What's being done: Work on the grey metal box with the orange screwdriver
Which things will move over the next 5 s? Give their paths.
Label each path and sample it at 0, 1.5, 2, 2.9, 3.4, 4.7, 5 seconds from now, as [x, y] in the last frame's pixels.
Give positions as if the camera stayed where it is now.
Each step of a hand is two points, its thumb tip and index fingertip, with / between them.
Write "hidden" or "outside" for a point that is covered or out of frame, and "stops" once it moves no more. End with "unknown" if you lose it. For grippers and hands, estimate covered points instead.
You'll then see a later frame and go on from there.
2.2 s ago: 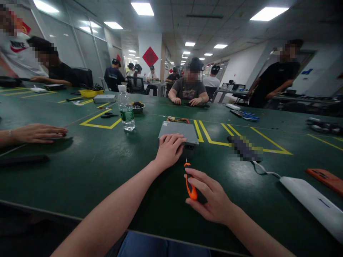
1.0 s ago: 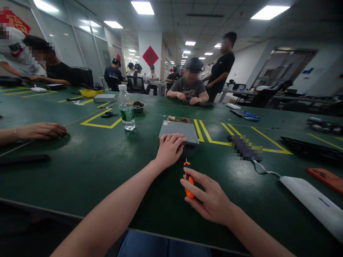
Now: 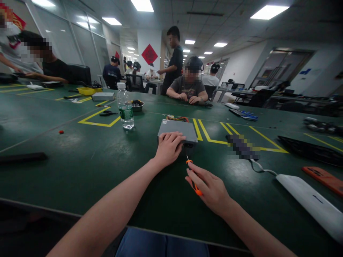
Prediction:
orange and black screwdriver: [192, 172] [195, 171] [206, 174] [207, 173] [202, 174] [202, 173] [198, 172]
right hand: [191, 179]/[186, 173] [192, 176]/[193, 172] [205, 179]/[205, 178] [204, 177]/[205, 177] [203, 179]/[198, 175] [196, 189]/[197, 186] [197, 191]/[192, 178]

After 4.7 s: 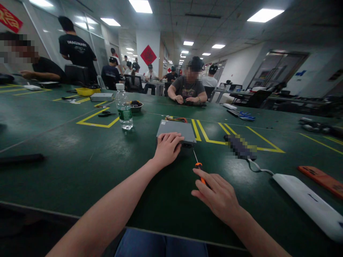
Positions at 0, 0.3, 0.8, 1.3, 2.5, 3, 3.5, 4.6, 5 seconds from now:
orange and black screwdriver: [200, 173] [197, 173] [199, 172] [204, 171] [203, 172] [204, 172] [212, 167] [195, 169] [187, 171]
right hand: [194, 189]/[196, 186] [195, 191]/[190, 179] [199, 188]/[193, 177] [200, 180]/[200, 176] [198, 175]/[200, 172] [203, 174]/[205, 171] [212, 170]/[216, 168] [193, 175]/[191, 171] [186, 192]/[183, 176]

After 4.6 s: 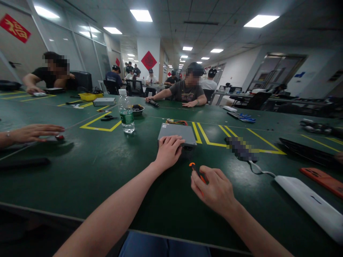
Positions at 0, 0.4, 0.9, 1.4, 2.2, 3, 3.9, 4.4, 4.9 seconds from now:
orange and black screwdriver: [196, 171] [188, 173] [190, 172] [189, 172] [192, 172] [186, 175] [189, 169] [189, 171] [188, 173]
left hand: [181, 147]/[185, 142] [180, 148]/[185, 142] [180, 148]/[185, 141] [180, 149]/[185, 141] [179, 151]/[184, 141] [181, 150]/[184, 141] [183, 151]/[184, 150] [179, 149]/[184, 140] [181, 147]/[183, 141]
right hand: [195, 177]/[192, 173] [188, 194]/[184, 178] [190, 192]/[186, 179] [191, 190]/[187, 178] [193, 177]/[192, 177] [183, 166]/[183, 172] [198, 186]/[196, 164] [189, 187]/[185, 188] [187, 193]/[187, 186]

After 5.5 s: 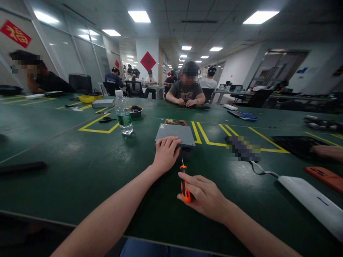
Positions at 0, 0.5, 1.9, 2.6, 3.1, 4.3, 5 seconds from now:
orange and black screwdriver: [184, 176] [183, 177] [190, 175] [189, 176] [186, 175] [182, 175] [191, 176]
right hand: [182, 196]/[183, 189] [180, 205]/[181, 189] [185, 189]/[187, 182] [186, 202]/[185, 182] [185, 201]/[182, 181] [182, 201]/[181, 185] [196, 202]/[187, 183]

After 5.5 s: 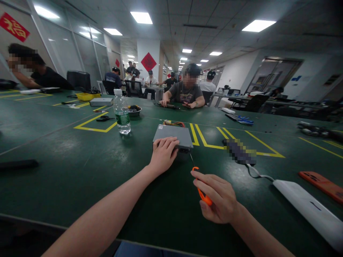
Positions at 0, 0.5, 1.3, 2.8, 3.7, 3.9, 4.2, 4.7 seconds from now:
right hand: [201, 200]/[193, 185] [198, 202]/[190, 189] [199, 196]/[193, 188] [197, 202]/[188, 192] [193, 205]/[186, 188] [192, 205]/[190, 193] [193, 208]/[186, 190] [191, 207]/[184, 189]

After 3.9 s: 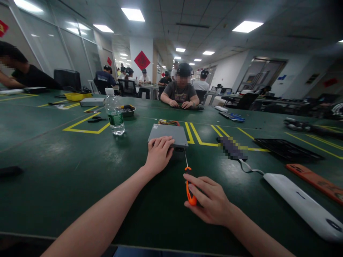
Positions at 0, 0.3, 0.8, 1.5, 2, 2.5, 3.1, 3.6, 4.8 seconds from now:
orange and black screwdriver: [189, 178] [188, 178] [187, 179] [190, 178] [190, 178] [190, 178] [189, 178] [188, 179] [181, 179]
right hand: [188, 203]/[186, 191] [189, 206]/[181, 189] [187, 206]/[180, 188] [188, 203]/[188, 191] [190, 201]/[188, 189] [190, 201]/[189, 188] [190, 202]/[187, 189] [189, 203]/[186, 189] [184, 204]/[176, 188]

